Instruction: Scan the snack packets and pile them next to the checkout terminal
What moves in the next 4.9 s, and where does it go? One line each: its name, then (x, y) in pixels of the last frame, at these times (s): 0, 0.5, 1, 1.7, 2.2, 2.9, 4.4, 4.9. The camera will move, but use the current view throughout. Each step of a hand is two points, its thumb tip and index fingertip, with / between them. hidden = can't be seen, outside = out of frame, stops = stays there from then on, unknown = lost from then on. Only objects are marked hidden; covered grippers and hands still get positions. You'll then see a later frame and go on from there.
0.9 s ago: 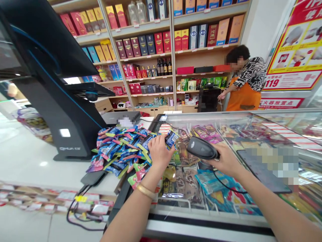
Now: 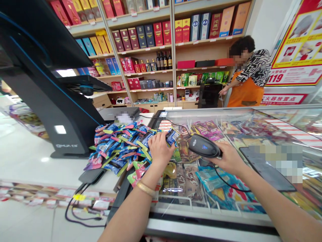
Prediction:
black handheld barcode scanner: (204, 147) (203, 147) (212, 139) (217, 176) (241, 182) (229, 127) (213, 145) (242, 127)
blue snack packet with green ends: (171, 137) (168, 141) (169, 141) (170, 141) (171, 141) (170, 141) (178, 137) (200, 140)
left hand: (170, 143)/(167, 134) (169, 146)/(169, 136) (167, 142)/(166, 133) (170, 145)/(168, 135) (169, 146)/(166, 135) (168, 146)/(166, 137) (177, 145)/(175, 133) (200, 148)/(199, 135)
right hand: (207, 155)/(205, 150) (207, 155)/(205, 150) (214, 148)/(212, 142) (226, 179)/(219, 164) (241, 181)/(233, 166) (227, 138)/(226, 134) (213, 155)/(209, 150) (241, 137)/(241, 134)

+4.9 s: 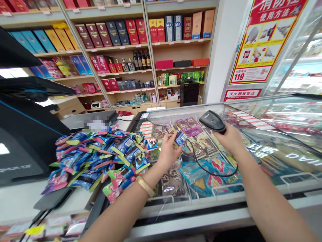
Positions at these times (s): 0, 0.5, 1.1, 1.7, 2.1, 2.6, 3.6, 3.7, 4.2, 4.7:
black handheld barcode scanner: (213, 122) (211, 124) (204, 130) (196, 135) (194, 135) (198, 133) (205, 127) (208, 125) (212, 123) (209, 128)
blue snack packet with green ends: (180, 138) (192, 138) stops
blue snack packet with pink ends: hidden hidden hidden (117, 177) (134, 145) (158, 141) (164, 144) (171, 144) (178, 142) (175, 147)
left hand: (180, 146)/(178, 134) (195, 145)/(190, 134) (131, 166)/(130, 155) (124, 178)/(125, 165) (134, 144)/(135, 144) (153, 143)/(158, 142) (164, 143)/(167, 146) (170, 142)/(171, 147) (178, 142)/(175, 139) (155, 156)/(154, 147)
right hand: (212, 131)/(213, 128) (210, 134)/(212, 130) (204, 139)/(205, 134) (198, 144)/(196, 139) (196, 143)/(196, 140) unknown

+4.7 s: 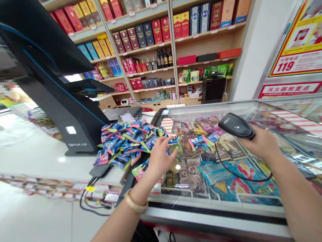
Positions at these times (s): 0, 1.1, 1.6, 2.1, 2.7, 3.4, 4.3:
black handheld barcode scanner: (236, 126) (217, 140) (209, 146) (213, 143) (240, 125) (237, 127) (229, 132)
blue snack packet with pink ends: hidden (171, 138) (182, 137) (182, 137) (204, 131) (199, 138) (199, 138)
blue snack packet with pink ends: (173, 140) (173, 140) (173, 140) (173, 140) (173, 140) (175, 138) (176, 132)
left hand: (176, 149)/(175, 140) (167, 136)/(172, 136) (178, 135)/(180, 134) (179, 134)/(180, 135) (200, 132)/(201, 135) (178, 145)/(179, 133) (177, 134)/(176, 132)
right hand: (236, 137)/(236, 128) (216, 149)/(213, 141) (213, 154)/(209, 149) (217, 150)/(214, 145) (242, 135)/(240, 125) (238, 136)/(237, 129) (230, 140)/(229, 136)

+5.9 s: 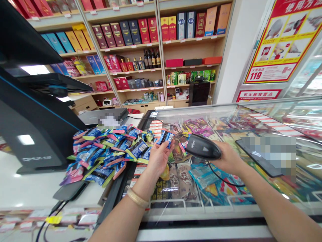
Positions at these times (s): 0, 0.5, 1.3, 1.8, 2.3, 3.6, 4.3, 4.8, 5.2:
black handheld barcode scanner: (203, 147) (234, 126) (234, 125) (226, 128) (202, 138) (203, 136) (202, 138) (194, 150) (193, 150)
blue snack packet with pink ends: (166, 138) (186, 134) (202, 140) (203, 156) stops
blue snack packet with green ends: hidden hidden hidden hidden hidden (151, 138) (164, 143) (166, 146) (165, 146)
left hand: (169, 141)/(166, 138) (191, 137)/(185, 137) (202, 143)/(197, 133) (176, 142)/(176, 132) (153, 164)/(157, 145) (144, 132)/(149, 133) (166, 147)/(162, 130) (170, 151)/(165, 137) (170, 151)/(164, 136)
right hand: (204, 155)/(202, 151) (235, 136)/(236, 131) (235, 135)/(237, 130) (229, 138)/(228, 131) (205, 145)/(202, 139) (203, 143)/(202, 138) (203, 146)/(203, 142) (196, 158)/(196, 154) (196, 158)/(197, 155)

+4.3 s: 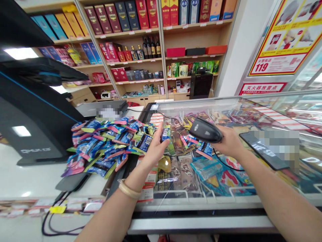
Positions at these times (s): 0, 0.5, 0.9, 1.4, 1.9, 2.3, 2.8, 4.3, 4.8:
black handheld barcode scanner: (206, 131) (197, 143) (196, 143) (214, 126) (241, 114) (236, 118) (223, 121) (204, 140) (220, 127)
blue snack packet with green ends: (167, 135) (168, 138) (167, 138) (173, 137) (209, 135) (206, 136) stops
blue snack packet with green ends: (154, 154) (154, 154) (154, 154) (154, 154) (154, 154) (154, 154) (157, 153) (169, 139) (172, 138)
left hand: (168, 140)/(164, 122) (172, 144)/(167, 129) (172, 144)/(166, 129) (177, 141)/(172, 127) (210, 139)/(208, 127) (202, 140)/(198, 125) (156, 164)/(160, 145) (171, 147)/(169, 129) (175, 146)/(173, 128)
right hand: (207, 139)/(206, 135) (199, 151)/(199, 146) (199, 150)/(199, 147) (216, 136)/(214, 129) (240, 123)/(244, 119) (237, 126)/(239, 122) (225, 131)/(224, 124) (206, 148)/(205, 145) (223, 136)/(221, 133)

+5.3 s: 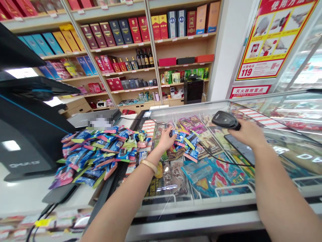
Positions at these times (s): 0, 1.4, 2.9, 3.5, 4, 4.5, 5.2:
black handheld barcode scanner: (226, 121) (202, 131) (217, 123) (220, 125) (212, 128) (206, 131) (199, 134)
blue snack packet with green ends: (178, 136) (168, 138) stops
blue snack packet with green ends: hidden (156, 144) (175, 143) (180, 150) (180, 162) stops
blue snack packet with pink ends: hidden hidden hidden hidden hidden (120, 134) (147, 131)
left hand: (175, 135)/(172, 127) (157, 152)/(157, 137) (177, 152)/(175, 138) (179, 150)/(176, 131) (127, 132)/(119, 124) (120, 134)/(118, 131) (146, 134)/(144, 123)
right hand: (226, 127)/(229, 125) (203, 139)/(201, 135) (219, 132)/(218, 127) (220, 131)/(222, 128) (214, 135)/(213, 130) (208, 138)/(207, 134) (198, 143)/(196, 138)

